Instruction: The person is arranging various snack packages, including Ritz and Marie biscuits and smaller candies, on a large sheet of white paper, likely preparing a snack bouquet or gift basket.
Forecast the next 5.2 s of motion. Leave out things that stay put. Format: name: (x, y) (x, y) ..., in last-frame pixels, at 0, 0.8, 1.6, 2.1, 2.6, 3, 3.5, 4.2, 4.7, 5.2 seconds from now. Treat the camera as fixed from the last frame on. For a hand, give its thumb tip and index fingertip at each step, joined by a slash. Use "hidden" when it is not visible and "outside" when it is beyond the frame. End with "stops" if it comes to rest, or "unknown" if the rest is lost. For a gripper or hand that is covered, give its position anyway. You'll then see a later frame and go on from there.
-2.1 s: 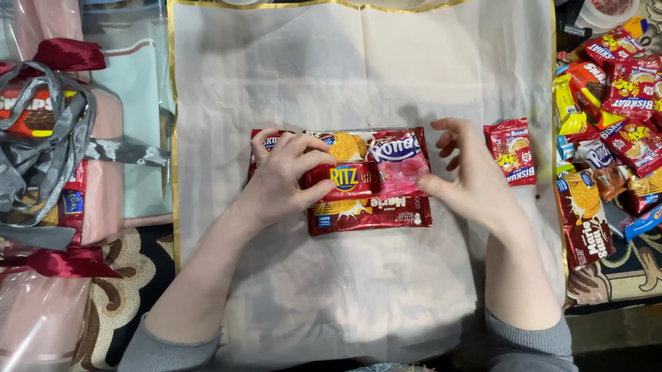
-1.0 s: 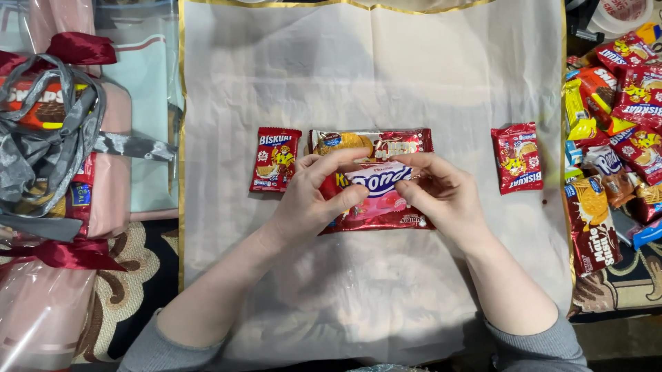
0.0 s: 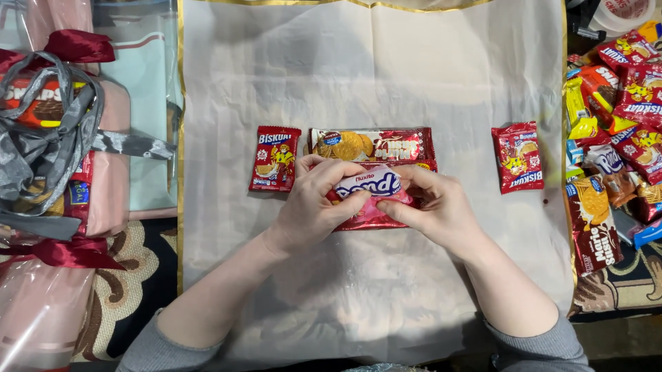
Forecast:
pink Ronde snack packet: (370, 193) (375, 198) (412, 146) (411, 139) (402, 140) (381, 171) (379, 146) stops
left hand: (369, 195)/(368, 175) (368, 195)/(365, 181) (365, 196)/(367, 177) (364, 193)/(367, 175) (369, 196)/(361, 166) (355, 175)/(359, 156) (357, 175)/(363, 154) (354, 173)/(364, 158) stops
right hand: (378, 210)/(378, 179) (383, 203)/(387, 165) (428, 126)/(427, 114) (417, 158)/(427, 116) (410, 176)/(426, 120) (396, 200)/(402, 175) (397, 170)/(404, 158) (396, 171)/(401, 152) (397, 168)/(408, 160) (402, 167)/(410, 158)

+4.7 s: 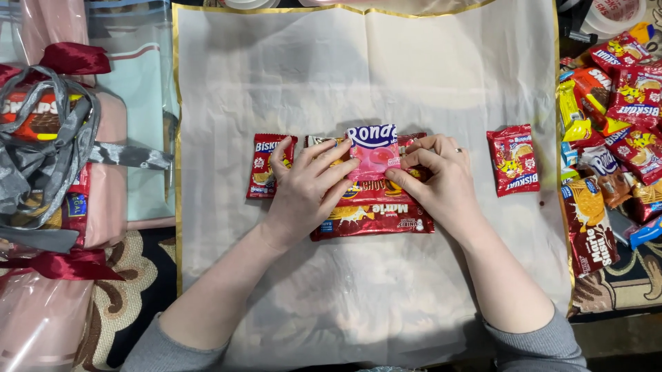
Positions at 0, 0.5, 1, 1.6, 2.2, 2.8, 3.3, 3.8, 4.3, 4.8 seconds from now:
pink Ronde snack packet: (373, 152) (371, 151) (388, 141) outside (658, 135) stops
yellow Ahh snack packet: (572, 111) (572, 111) (572, 111) (572, 111) (600, 88) (590, 117) (590, 117) (575, 109) (560, 101) (481, 108)
pair of blue wafer stick packets: (570, 156) (570, 156) (570, 156) (570, 156) (570, 156) (600, 121) (622, 95) (497, 134) (498, 128) (498, 128)
left hand: (351, 178)/(359, 164) (348, 177)/(357, 162) (352, 181)/(359, 160) (359, 189)/(360, 170) (360, 189)/(361, 171) (359, 189)/(361, 172) (359, 190)/(361, 172) (359, 191)/(360, 173) (357, 187)/(360, 168) (350, 180)/(357, 166)
right hand: (392, 172)/(403, 164) (398, 171)/(405, 162) (410, 154)/(415, 146) (648, 128)/outside (610, 114)/(604, 105) (555, 141)/(572, 137) (602, 124)/(611, 133) (525, 142)/(537, 127) (568, 130)/(590, 116) (518, 123)/(512, 130)

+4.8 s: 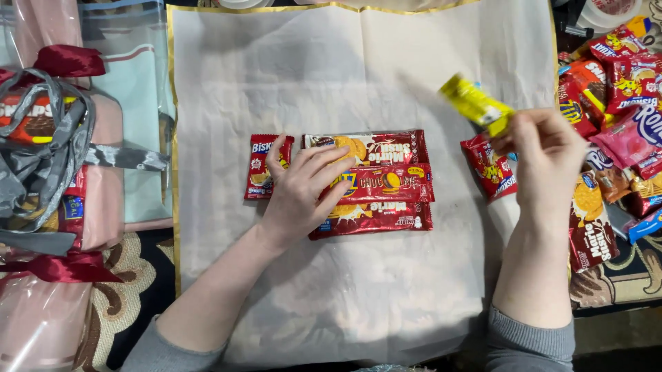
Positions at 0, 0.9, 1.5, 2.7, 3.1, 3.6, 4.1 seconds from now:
red Ritz chocolate pack: (373, 183) (373, 183) (372, 183) (365, 147) stops
yellow Ahh snack packet: (477, 104) (377, 218) (374, 218) (374, 218) (361, 191) (352, 183) (348, 183)
left hand: (347, 179)/(353, 164) (361, 227)/(352, 209) (326, 209)/(328, 171) (313, 170)/(315, 142) (316, 178)/(318, 168) (328, 198)/(331, 174) (330, 192)/(330, 179)
right hand: (514, 118)/(508, 125) (407, 241)/(404, 202) (422, 206)/(413, 162) (414, 203)/(413, 169) (385, 205)/(384, 183) (376, 194)/(376, 168) (376, 187)/(374, 175)

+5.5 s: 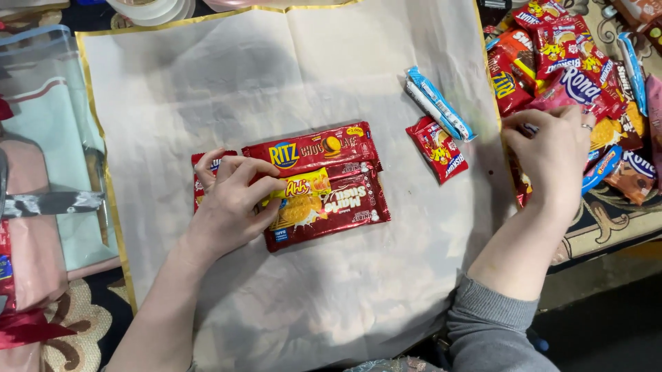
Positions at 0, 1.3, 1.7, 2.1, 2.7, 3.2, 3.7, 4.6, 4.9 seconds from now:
pink Ronde snack packet: (570, 93) (569, 86) (568, 88) hidden hidden hidden (579, 137) stops
green Ahh snack packet: hidden hidden hidden hidden hidden (524, 71) (524, 71) (521, 48) (506, 72)
red Ritz pack: (505, 87) (505, 87) (505, 87) (575, 75) (536, 96) (502, 113) stops
orange Snaps packet: (520, 55) (520, 55) (520, 55) (520, 55) (520, 55) (582, 42) (565, 52) (534, 60) (534, 60)
right hand: (506, 128)/(507, 118) (541, 103)/(548, 84) (504, 114)/(527, 87) (586, 99)/(592, 104) (556, 91)/(560, 79) (607, 72)/(584, 92) (530, 67)/(536, 64) (518, 63)/(531, 60) (544, 48)/(536, 70)

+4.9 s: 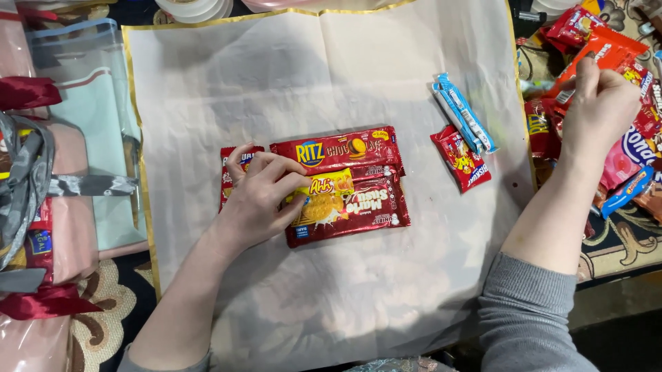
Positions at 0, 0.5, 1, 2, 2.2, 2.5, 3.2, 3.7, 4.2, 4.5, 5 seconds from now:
yellow Ahh snack packet: (323, 186) (323, 184) (317, 183) (304, 194) (304, 194) (304, 194) (304, 194) (304, 194) (311, 194) (314, 192) (316, 189)
green Ahh snack packet: (536, 87) (528, 73) (406, 146) (354, 195) (333, 172) (315, 160) (322, 164) (334, 175) (386, 168) (378, 178) (375, 178)
pair of blue wafer stick packets: (463, 115) (463, 115) (463, 115) (463, 115) (463, 115) (457, 109) (453, 107) (444, 116) stops
left hand: (302, 188)/(304, 189) (302, 188)/(304, 189) (306, 185)/(304, 183) (338, 203)/(329, 188) (318, 189)/(306, 173) (300, 178)/(285, 162) (305, 181)/(290, 164) (318, 190)/(304, 174) (306, 192)/(304, 182) stops
right hand: (578, 65)/(568, 87) (532, 86)/(535, 68) (409, 135)/(399, 131) (373, 174)/(358, 160) (433, 122)/(440, 120) (461, 126)/(477, 120) (450, 138)/(446, 134) (377, 188)/(376, 139) (418, 181)/(407, 145) (404, 193)/(397, 151) (387, 189)/(383, 161)

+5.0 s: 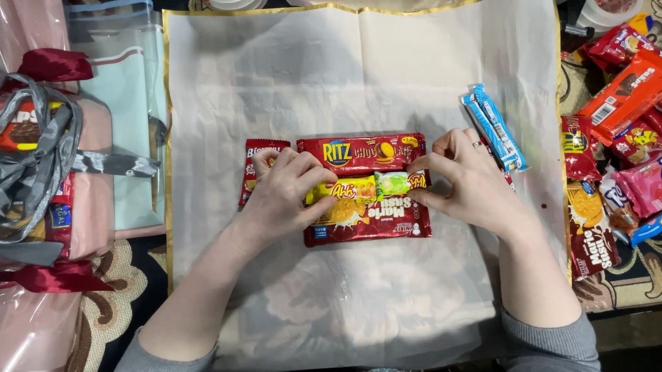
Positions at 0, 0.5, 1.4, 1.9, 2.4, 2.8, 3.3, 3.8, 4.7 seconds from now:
small red Biskuat packet: (264, 172) (264, 172) (264, 172) (264, 172) (264, 172) (264, 172) (265, 174) (266, 176) (246, 140)
left hand: (334, 195)/(330, 182) (335, 199)/(334, 180) (301, 188)/(310, 178) (321, 202)/(320, 182) (325, 198)/(322, 180) (315, 179)/(319, 173) (304, 164)/(308, 162) (289, 159)/(295, 155) (225, 133)/(214, 129)
right hand: (411, 196)/(411, 168) (411, 193)/(411, 168) (509, 155)/(513, 145) (413, 202)/(411, 170) (415, 183)/(419, 160) (503, 143)/(518, 128) (635, 153)/(625, 125) (626, 142)/(623, 129) (585, 105)/(580, 91)

